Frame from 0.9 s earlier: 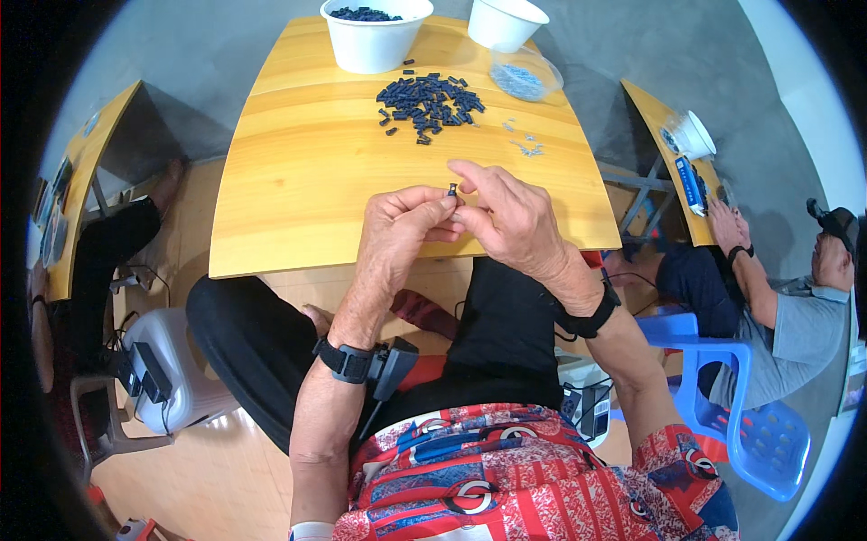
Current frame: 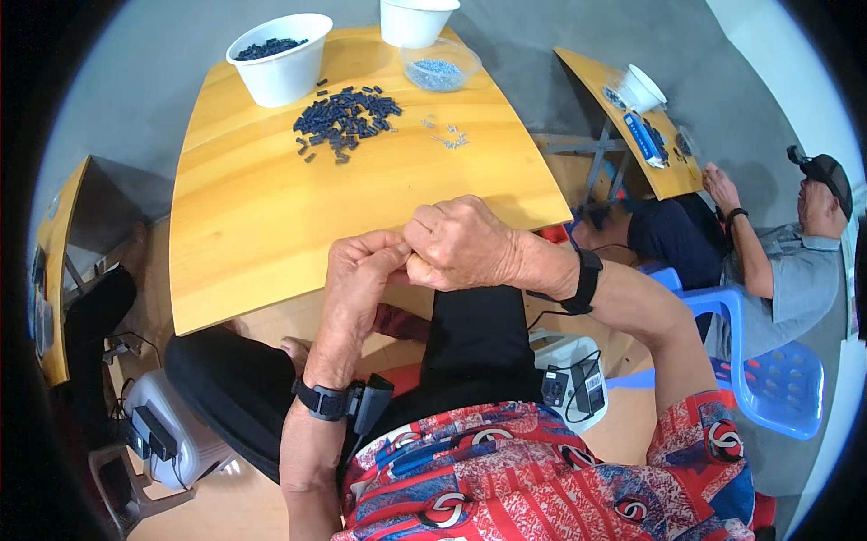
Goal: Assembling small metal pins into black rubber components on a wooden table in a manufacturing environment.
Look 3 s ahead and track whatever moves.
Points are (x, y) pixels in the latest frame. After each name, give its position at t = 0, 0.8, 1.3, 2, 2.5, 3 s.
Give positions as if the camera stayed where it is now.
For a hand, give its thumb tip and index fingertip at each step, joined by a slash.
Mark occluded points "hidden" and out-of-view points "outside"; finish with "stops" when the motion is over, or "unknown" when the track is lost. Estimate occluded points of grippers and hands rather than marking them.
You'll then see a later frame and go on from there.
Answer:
small black rubber component: (341, 161) (341, 161) (341, 161) (341, 161) (365, 155) (388, 150)
left hand: (401, 247)/(416, 252) (457, 257)/(465, 257) (350, 216)/(360, 210) (341, 214)/(351, 205) (349, 212)/(359, 203) (352, 215)/(359, 206)
right hand: (423, 256)/(437, 247) (506, 253)/(509, 239) (571, 198)/(571, 181) (379, 152)/(371, 146) (346, 161)/(349, 158) (390, 142)/(389, 139)

